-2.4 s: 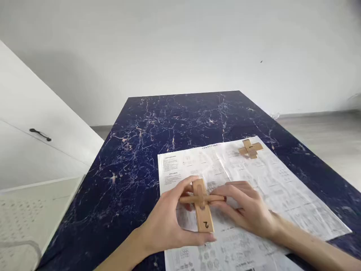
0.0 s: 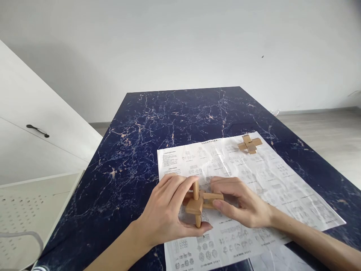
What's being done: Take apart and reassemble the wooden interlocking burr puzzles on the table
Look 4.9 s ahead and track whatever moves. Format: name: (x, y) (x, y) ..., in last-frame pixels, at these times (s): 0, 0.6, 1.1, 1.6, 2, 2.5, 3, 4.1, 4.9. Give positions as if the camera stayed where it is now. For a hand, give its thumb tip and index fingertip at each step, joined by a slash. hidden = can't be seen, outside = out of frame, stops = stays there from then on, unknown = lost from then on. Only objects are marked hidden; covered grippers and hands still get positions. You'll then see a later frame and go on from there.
flat notched wooden slat marked 1: (194, 206) (196, 212) (197, 211) (193, 199) (174, 170) (164, 165) (166, 166) (162, 162) (162, 162)
flat slotted wooden slat marked 2: (197, 202) (196, 200) (196, 200) (197, 216) (196, 213) (196, 213) (197, 207) (198, 199) (198, 198)
flat notched wooden slat marked 3: (205, 200) (204, 203) (204, 205) (204, 209) (203, 210) (203, 210) (204, 204) (206, 194) (214, 190)
left hand: (211, 223)/(204, 181) (210, 254)/(194, 167) (208, 240)/(196, 170) (205, 226)/(188, 163) (183, 179)/(163, 154) (174, 171)/(158, 149) (174, 170)/(167, 151) (206, 223)/(198, 172) (202, 220)/(194, 172)
right hand: (212, 202)/(231, 209) (213, 204)/(232, 213) (215, 208)/(233, 216) (214, 214)/(232, 218) (212, 214)/(232, 216) (212, 213)/(233, 216) (212, 206)/(231, 212) (216, 193)/(229, 202) (223, 186)/(238, 202)

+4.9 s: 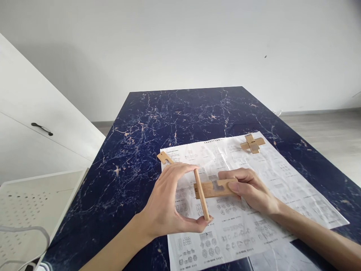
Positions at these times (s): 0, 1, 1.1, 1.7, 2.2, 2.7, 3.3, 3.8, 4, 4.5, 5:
flat slotted wooden slat marked 2: (201, 195) (198, 194) (192, 190) (179, 170) (173, 163) (174, 160) (178, 160) stops
flat notched wooden slat marked 3: (217, 188) (223, 182) (230, 170) (228, 168) (227, 170) (224, 171) (210, 181) (204, 188) (200, 180) (172, 174) (170, 178)
left hand: (206, 217)/(198, 169) (202, 216)/(192, 168) (199, 210)/(188, 165) (189, 182)/(174, 154) (183, 172)/(171, 152) (182, 173)/(171, 151) (200, 197)/(206, 179) (201, 197)/(205, 185) (193, 187)/(199, 179) (167, 161)/(169, 170) (166, 165)/(163, 165)
right hand: (226, 184)/(240, 200) (232, 175)/(248, 191) (239, 165)/(251, 181) (237, 162)/(251, 179) (236, 163)/(249, 179) (232, 164)/(247, 181) (220, 179)/(231, 196) (215, 189)/(226, 200) (214, 184)/(223, 196) stops

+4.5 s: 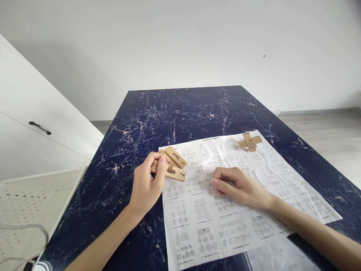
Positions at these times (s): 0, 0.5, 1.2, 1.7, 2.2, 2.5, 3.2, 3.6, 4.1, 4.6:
flat notched wooden slat marked 3: (170, 172) (168, 177) (167, 176) (167, 172) (167, 173) (157, 166) stops
wooden burr block with wide notch: (250, 142) (250, 142) (250, 142) (250, 142) (250, 142) (250, 142) (250, 142) (250, 142) (242, 144) (220, 163)
notched wooden burr block: (250, 142) (250, 142) (250, 142) (250, 142) (250, 142) (250, 142) (250, 142) (251, 143) (243, 145) (220, 164)
wooden burr key block with arrow mark: (250, 141) (250, 141) (250, 141) (250, 141) (250, 141) (250, 141) (250, 141) (250, 142) (242, 143) (220, 162)
left hand: (165, 159)/(167, 167) (164, 163)/(161, 163) (184, 177)/(176, 152) (183, 174)/(173, 147) (184, 175)/(178, 151) (189, 184)/(186, 158) (184, 181)/(191, 169) (182, 181)/(189, 175) stops
right hand: (211, 181)/(219, 193) (212, 182)/(219, 194) (210, 182)/(218, 194) (210, 183)/(219, 194) (210, 182)/(218, 195) (210, 182)/(219, 194) (239, 147)/(242, 132) (241, 145)/(248, 129) (233, 146)/(237, 137) (220, 169)/(218, 155)

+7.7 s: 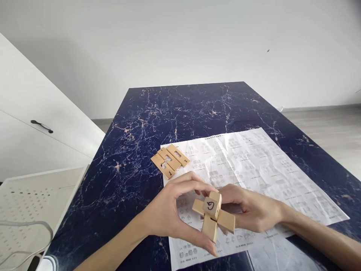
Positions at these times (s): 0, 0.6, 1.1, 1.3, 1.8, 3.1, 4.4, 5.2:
wooden burr block with wide notch: (211, 219) (206, 201) (207, 200) (208, 200) (208, 200) (207, 198) (207, 192) (206, 194)
notched wooden burr block: (214, 215) (205, 197) (204, 198) (205, 197) (206, 198) (207, 199) (204, 188) (204, 191)
wooden burr key block with arrow mark: (213, 206) (206, 193) (212, 198) (215, 198) (216, 197) (210, 198) (211, 187) (209, 187)
left hand: (229, 262)/(224, 198) (222, 229)/(202, 186) (224, 224)/(203, 183) (223, 224)/(204, 181) (226, 225)/(200, 184) (199, 174)/(214, 225) (222, 218)/(206, 173) (220, 216)/(205, 178)
right hand: (216, 228)/(224, 234) (208, 201)/(205, 201) (211, 193)/(204, 191) (213, 190)/(205, 190) (215, 189)/(205, 189) (225, 219)/(201, 186) (210, 192)/(218, 201) (209, 196)/(215, 203)

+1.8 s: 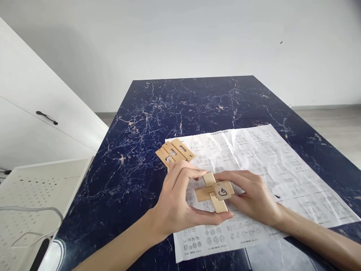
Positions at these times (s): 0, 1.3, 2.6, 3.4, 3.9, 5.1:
wooden burr block with wide notch: (215, 194) (214, 192) (214, 187) (213, 188) (212, 188) (199, 172)
notched wooden burr block: (212, 193) (214, 193) (210, 183) (209, 186) (209, 186) (226, 152)
wooden burr key block with arrow mark: (222, 192) (217, 192) (216, 182) (215, 182) (215, 182) (231, 152)
left hand: (233, 220)/(207, 178) (206, 168)/(220, 219) (228, 212)/(213, 167) (226, 211)/(211, 173) (225, 210)/(212, 173) (210, 184)/(199, 160)
right hand: (221, 184)/(211, 183) (233, 214)/(208, 180) (216, 187)/(224, 196) (214, 190)/(221, 198) (213, 191)/(221, 199) (227, 161)/(221, 169)

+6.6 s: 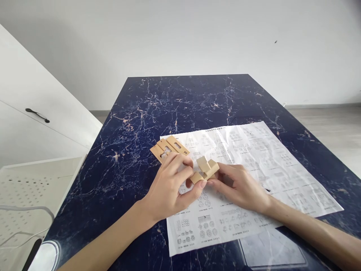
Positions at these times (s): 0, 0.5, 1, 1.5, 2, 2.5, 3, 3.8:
notched wooden burr block: (205, 173) (209, 177) (206, 172) (205, 171) (205, 170) (207, 172) (198, 169) (182, 169)
left hand: (202, 181)/(192, 189) (205, 185)/(197, 195) (200, 178)/(202, 187) (200, 177)/(199, 189) (199, 175)/(197, 186) (201, 179)/(198, 189) (196, 176)/(186, 190) (185, 173)/(174, 188)
right hand: (206, 179)/(220, 186) (211, 177)/(231, 187) (208, 180)/(213, 182) (209, 175)/(222, 183) (212, 174)/(221, 183) (213, 173)/(222, 183) (210, 170)/(221, 180) (207, 175)/(221, 183)

